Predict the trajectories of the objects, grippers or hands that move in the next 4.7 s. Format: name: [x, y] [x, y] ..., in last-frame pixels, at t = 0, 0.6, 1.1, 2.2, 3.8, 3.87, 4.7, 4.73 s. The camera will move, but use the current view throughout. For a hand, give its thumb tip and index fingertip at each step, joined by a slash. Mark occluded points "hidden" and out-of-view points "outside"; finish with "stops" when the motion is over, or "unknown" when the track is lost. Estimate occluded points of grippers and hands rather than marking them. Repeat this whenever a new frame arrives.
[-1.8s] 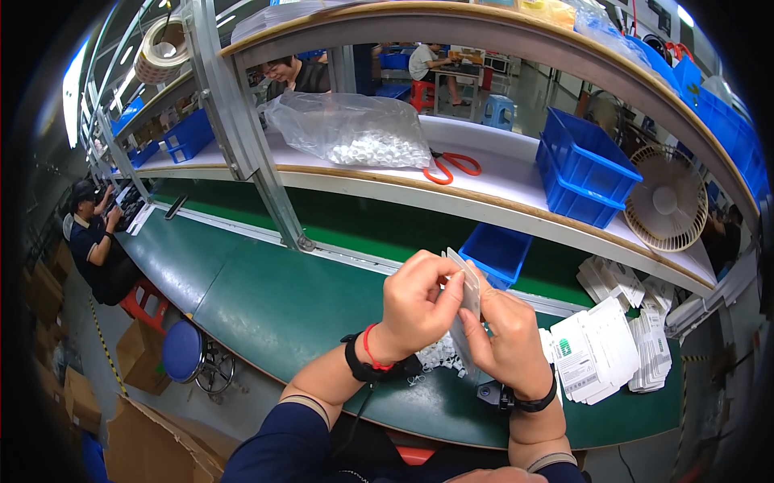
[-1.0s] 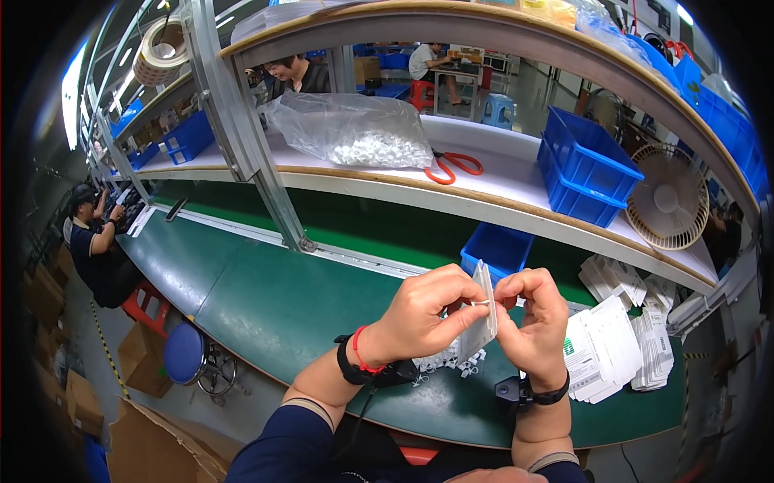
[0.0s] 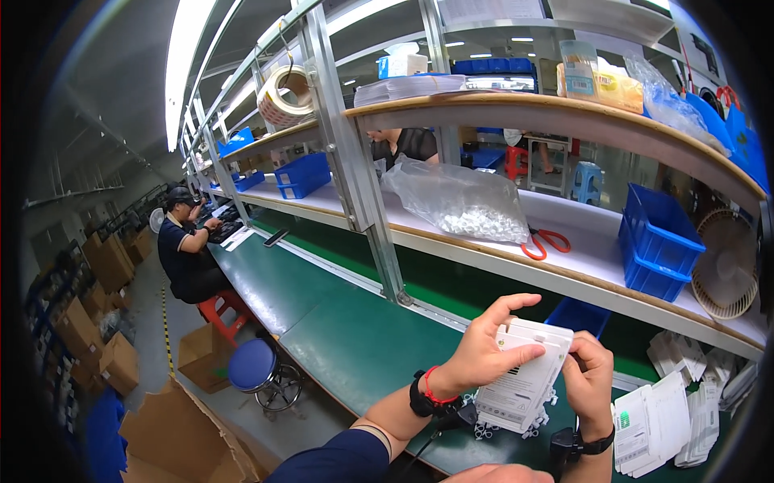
white battery packaging box: [522, 374] [515, 367] [523, 368] [531, 386] [542, 398] [550, 386] [543, 341] [544, 340]
small white plastic hang hook: hidden hidden [545, 324] [556, 349] [560, 377] [569, 368] [545, 301] [546, 299]
left hand: [539, 351]/[536, 296] [472, 367]/[512, 267] [523, 402]/[548, 294] [533, 440]/[565, 312] [521, 441]/[573, 326] [532, 417]/[572, 322] [524, 351]/[544, 348] [523, 351]/[544, 348]
right hand: [560, 356]/[554, 352] [528, 393]/[517, 384] [559, 380]/[571, 355] [549, 406]/[559, 373] [552, 405]/[555, 383] [558, 395]/[562, 377] [541, 381]/[552, 385] [541, 382]/[552, 386]

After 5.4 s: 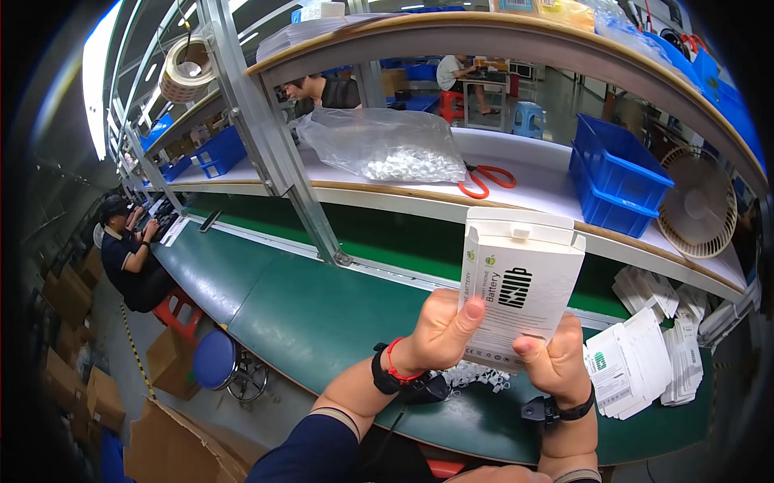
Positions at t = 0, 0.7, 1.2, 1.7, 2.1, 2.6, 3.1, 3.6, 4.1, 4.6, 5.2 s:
white battery packaging box: [514, 292] [516, 289] [511, 291] [502, 301] [502, 307] [509, 292] [507, 294] [494, 275] [488, 272] [494, 273] [494, 297]
small white plastic hang hook: [520, 232] [528, 265] [528, 271] hidden hidden hidden hidden [529, 260] [517, 252] [521, 254] [511, 243]
left hand: [478, 301]/[501, 315] [516, 330]/[497, 238] [516, 337]/[502, 238] [505, 334]/[508, 253] [503, 336]/[533, 273] [495, 321]/[503, 243] [495, 323]/[505, 246] [496, 305]/[488, 230] [496, 303]/[477, 228] [495, 303]/[478, 230] [492, 285]/[470, 225]
right hand: [511, 342]/[513, 341] [511, 313]/[515, 308] [550, 296]/[532, 260] [539, 305]/[526, 264] [536, 300]/[533, 286] [547, 284]/[548, 280] [541, 290]/[539, 274] [541, 280]/[537, 273] [531, 289]/[528, 271] [537, 287]/[532, 271] [525, 282]/[532, 256]

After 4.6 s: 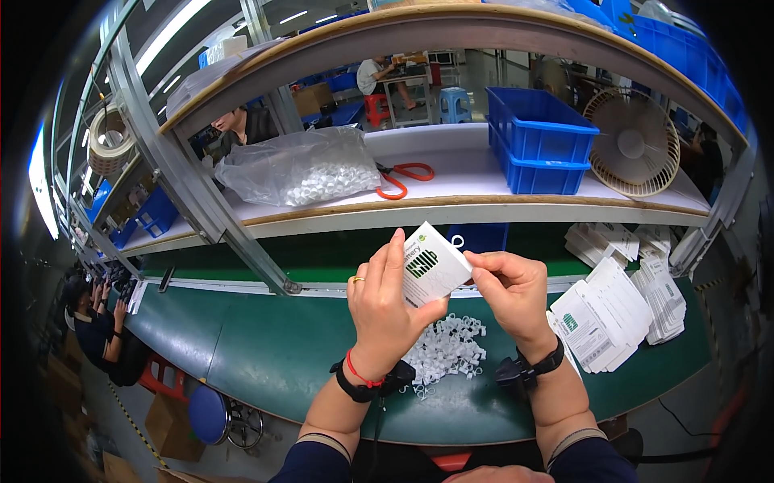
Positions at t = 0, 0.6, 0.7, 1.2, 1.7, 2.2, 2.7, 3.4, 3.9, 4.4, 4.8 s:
white battery packaging box: [426, 269] [429, 294] [430, 301] [433, 291] [303, 341] [296, 353] stops
white battery packaging box: [561, 338] [561, 338] [561, 338] [561, 338] [561, 338] [561, 338] [535, 365] [371, 439] [373, 363] [377, 351] [407, 342]
small white plastic hang hook: [457, 242] [443, 233] [442, 239] [448, 228] [367, 279] [308, 315] stops
small white plastic hang hook: hidden hidden hidden hidden hidden hidden hidden [482, 286] [459, 292] [446, 279] [445, 276]
left hand: [437, 298]/[399, 232] [427, 282]/[391, 228] [413, 277]/[397, 234] [422, 278]/[409, 235] [299, 330]/[292, 307] [372, 329]/[372, 308] [440, 309]/[440, 305] [476, 302]/[471, 296] [456, 300]/[454, 285] [444, 289]/[442, 285] [440, 282]/[441, 279]
right hand: [474, 272]/[465, 257] [460, 270]/[461, 242] [463, 272]/[463, 245] [460, 266]/[463, 241] [495, 262]/[497, 247] [563, 294]/[570, 287] [529, 364]/[557, 322] [551, 268]/[561, 228] [470, 296]/[468, 287] [470, 291]/[470, 239] [462, 301]/[452, 265]

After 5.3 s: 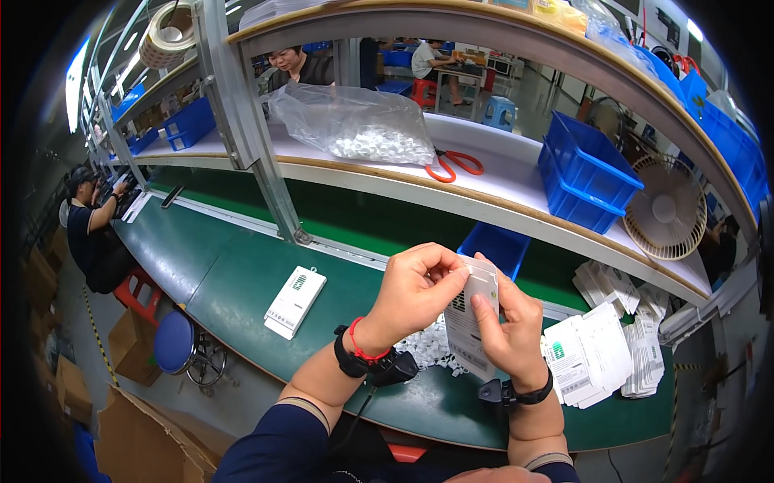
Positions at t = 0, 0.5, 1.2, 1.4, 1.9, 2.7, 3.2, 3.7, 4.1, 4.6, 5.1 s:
white battery packaging box: [472, 316] [457, 323] [471, 286] [451, 325] [469, 337] [486, 335] [427, 285] [428, 311] [443, 311] [513, 285] [513, 283]
small white plastic hang hook: [468, 269] [465, 270] [466, 293] [466, 300] [466, 320] [493, 306] [391, 229] [401, 249] [410, 264] [495, 232] [501, 230]
left hand: [463, 272]/[462, 273] [462, 272]/[458, 274] [466, 274]/[463, 276] [459, 279]/[456, 278] [470, 323]/[467, 319] [473, 314]/[465, 292] [376, 263]/[388, 217] [387, 343]/[424, 204] [409, 331]/[448, 209] [462, 303]/[473, 288] [474, 294]/[463, 252]
right hand: [478, 298]/[479, 258] [473, 300]/[474, 261] [475, 305]/[475, 265] [465, 325]/[473, 274] [484, 323]/[487, 316] [502, 306]/[506, 304] [453, 308]/[448, 305] [432, 331]/[424, 328] [442, 337]/[435, 335] [482, 321]/[483, 327] [483, 313]/[482, 318]

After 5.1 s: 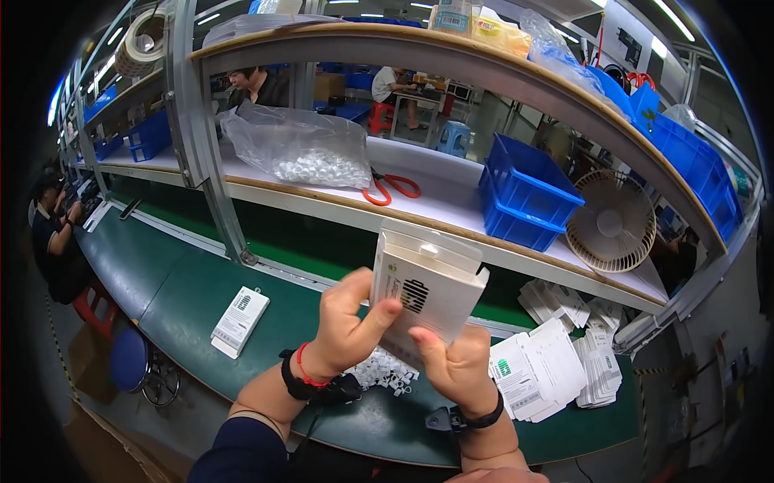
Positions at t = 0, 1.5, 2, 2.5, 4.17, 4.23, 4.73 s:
white battery packaging box: [421, 299] [396, 303] [413, 296] [423, 299] [409, 277] [408, 276] [410, 283]
small white plastic hang hook: [428, 250] hidden hidden hidden [470, 251] [464, 245] [463, 246]
left hand: [400, 313]/[391, 273] [409, 327]/[426, 265] [406, 329]/[409, 248] [414, 329]/[419, 259] [421, 305]/[388, 233] stops
right hand: [411, 332]/[412, 337] [424, 315]/[428, 285] [464, 288]/[462, 290] [469, 290]/[468, 287] [466, 286]/[468, 261] [460, 284]/[467, 255] [456, 291]/[464, 260]

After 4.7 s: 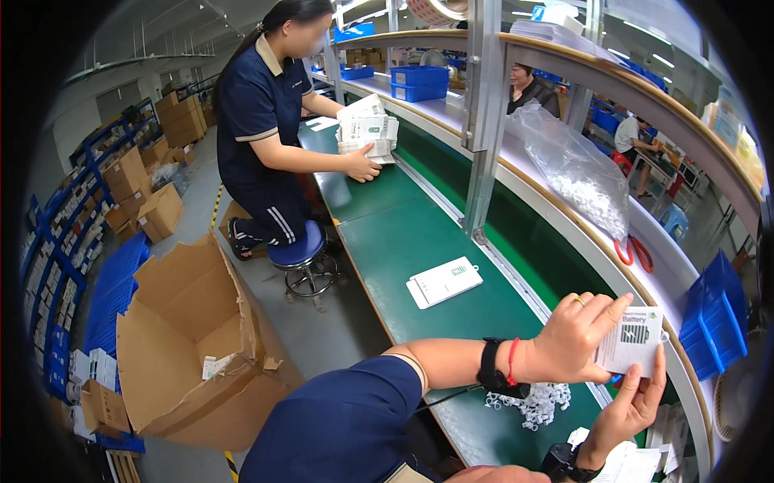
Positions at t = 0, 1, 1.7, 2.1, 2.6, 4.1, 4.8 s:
white battery packaging box: [625, 341] [439, 267] [434, 273] stops
white battery packaging box: [575, 456] [575, 456] [575, 456] [575, 456] [583, 452] [557, 396] [564, 394]
small white plastic hang hook: [664, 336] [476, 260] stops
left hand: [608, 364]/[625, 293] [466, 300]/[470, 261] [539, 371]/[542, 367] [548, 363]/[548, 363] [541, 364]/[544, 366] [574, 361]/[582, 357] [576, 374]/[578, 367]

